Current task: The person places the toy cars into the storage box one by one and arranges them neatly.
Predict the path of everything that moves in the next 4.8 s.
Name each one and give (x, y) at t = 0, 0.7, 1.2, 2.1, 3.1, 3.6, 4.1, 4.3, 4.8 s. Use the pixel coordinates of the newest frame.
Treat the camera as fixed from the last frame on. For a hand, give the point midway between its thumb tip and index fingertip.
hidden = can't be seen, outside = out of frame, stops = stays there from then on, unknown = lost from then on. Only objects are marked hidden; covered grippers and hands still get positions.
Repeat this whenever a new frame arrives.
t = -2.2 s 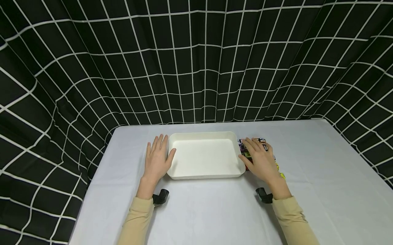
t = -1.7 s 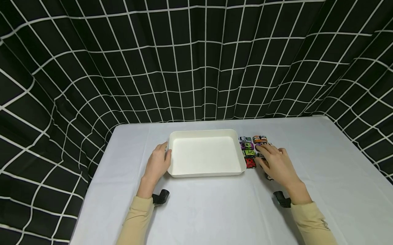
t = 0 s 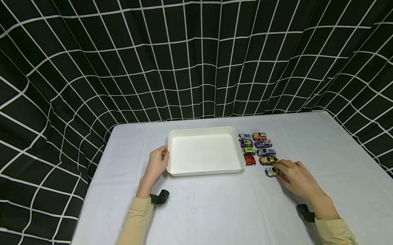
yellow and white toy car: (274, 171) (273, 171) (271, 170) (261, 155) (237, 143) (228, 141) (220, 139) (218, 138) (211, 136)
right hand: (279, 171) (280, 171) (279, 170) (267, 155) (244, 143) (234, 141) (227, 140) (225, 139) (217, 137)

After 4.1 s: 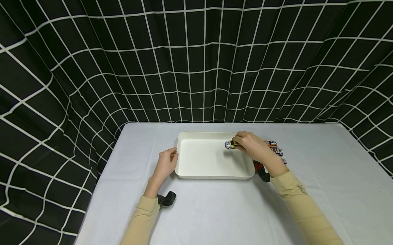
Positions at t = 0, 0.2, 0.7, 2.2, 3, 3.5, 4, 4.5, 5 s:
yellow and white toy car: (232, 144) (229, 143) (222, 141) (200, 140) (191, 142) (188, 141) stops
right hand: (238, 145) (235, 144) (228, 142) (206, 142) (197, 143) stops

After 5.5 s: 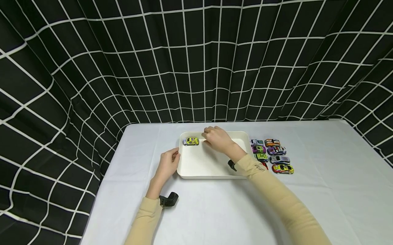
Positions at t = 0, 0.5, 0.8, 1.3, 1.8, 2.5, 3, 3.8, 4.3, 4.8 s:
right hand: (208, 140) (221, 143) (227, 146) (241, 151) (258, 157) (279, 162) (287, 166) (290, 170) stops

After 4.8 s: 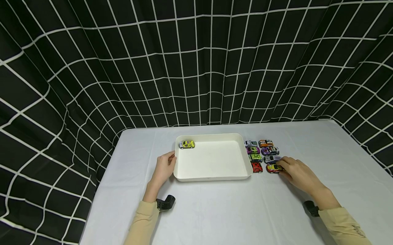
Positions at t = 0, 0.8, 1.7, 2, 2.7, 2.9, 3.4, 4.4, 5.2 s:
yellow and red toy car: (276, 168) (271, 163) (258, 152) (251, 150) (239, 148) (236, 148) (229, 146) (218, 144) (209, 143)
right hand: (282, 169) (279, 165) (266, 153) (260, 151) (248, 150) (245, 149) (238, 148) (227, 146) (218, 145)

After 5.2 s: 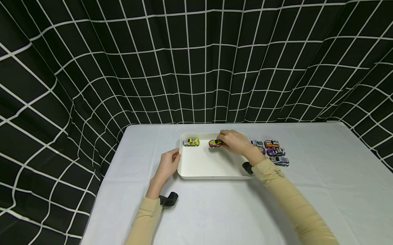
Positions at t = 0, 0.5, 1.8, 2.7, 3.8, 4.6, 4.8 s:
yellow and red toy car: (217, 143) (210, 144) (196, 148) (192, 148) stops
right hand: (223, 145) (217, 146) (202, 149) (198, 151) (196, 149) (224, 150) (232, 151)

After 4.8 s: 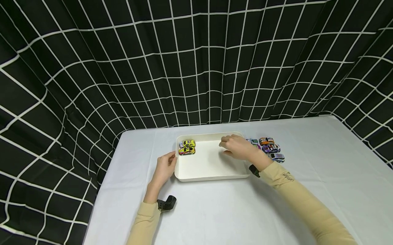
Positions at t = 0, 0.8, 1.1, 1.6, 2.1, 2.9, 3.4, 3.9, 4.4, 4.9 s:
silver toy car: (276, 157) (276, 157) (276, 157) (276, 157) (274, 157) (274, 157) (274, 156) (271, 153) (264, 151) (255, 149)
right hand: (227, 151) (258, 152) (268, 154) (278, 157) (280, 158) (281, 158) (281, 158) (277, 155) (270, 152) (262, 151)

